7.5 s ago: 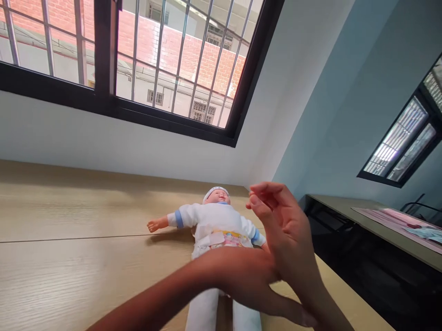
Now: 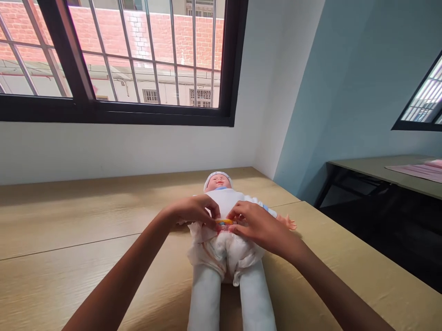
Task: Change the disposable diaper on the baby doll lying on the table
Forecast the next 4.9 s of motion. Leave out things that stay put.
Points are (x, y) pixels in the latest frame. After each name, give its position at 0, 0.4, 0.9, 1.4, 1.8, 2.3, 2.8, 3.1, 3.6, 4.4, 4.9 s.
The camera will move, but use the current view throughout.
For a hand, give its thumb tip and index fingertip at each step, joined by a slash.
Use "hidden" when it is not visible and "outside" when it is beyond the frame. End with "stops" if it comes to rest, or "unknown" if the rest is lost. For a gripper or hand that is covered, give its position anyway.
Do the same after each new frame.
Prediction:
left hand: (221, 233)/(217, 227) (215, 233)/(211, 226) (215, 231)/(212, 225) (224, 232)/(210, 223) (227, 230)/(214, 222) (228, 222)/(226, 213) (234, 223)/(232, 219) (239, 222)/(233, 220) (241, 226)/(235, 219) (237, 224)/(230, 224) (239, 224)/(231, 223)
right hand: (230, 227)/(230, 226) (238, 225)/(239, 227) (235, 221)/(237, 220) (245, 224)/(248, 226) (244, 227)/(246, 226) (246, 232)/(252, 230) (245, 230)/(246, 223) (244, 229)/(246, 223) (246, 229)/(244, 218) (242, 227)/(247, 227) (248, 216)/(246, 216)

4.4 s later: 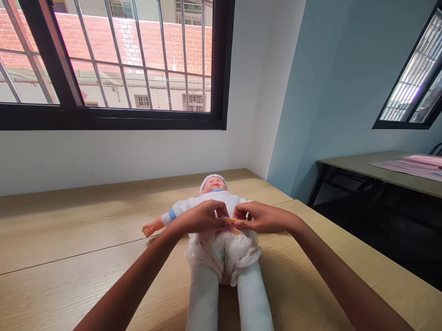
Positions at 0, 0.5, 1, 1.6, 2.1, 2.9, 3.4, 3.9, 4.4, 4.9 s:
right hand: (237, 227)/(242, 227) (242, 216)/(240, 217) (260, 225)/(257, 222) (258, 224)/(258, 224) (261, 225)/(256, 222) (260, 231)/(261, 232) (264, 229)/(262, 230) (265, 227)/(267, 226) (267, 223)/(275, 221) (260, 228)/(262, 226)

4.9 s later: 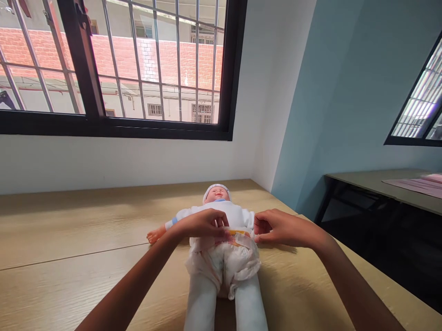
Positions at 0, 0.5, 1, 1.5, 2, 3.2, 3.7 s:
left hand: (231, 238)/(224, 233) (215, 226)/(213, 226) (210, 243)/(209, 238) (203, 238)/(207, 239) (207, 240)/(216, 242) (210, 253)/(212, 243) (214, 247)/(210, 243)
right hand: (259, 241)/(262, 239) (246, 236)/(244, 235) (245, 239)/(241, 240) (240, 239)/(230, 239) (241, 246)/(234, 247) (241, 249)/(242, 243) (244, 245)/(245, 247)

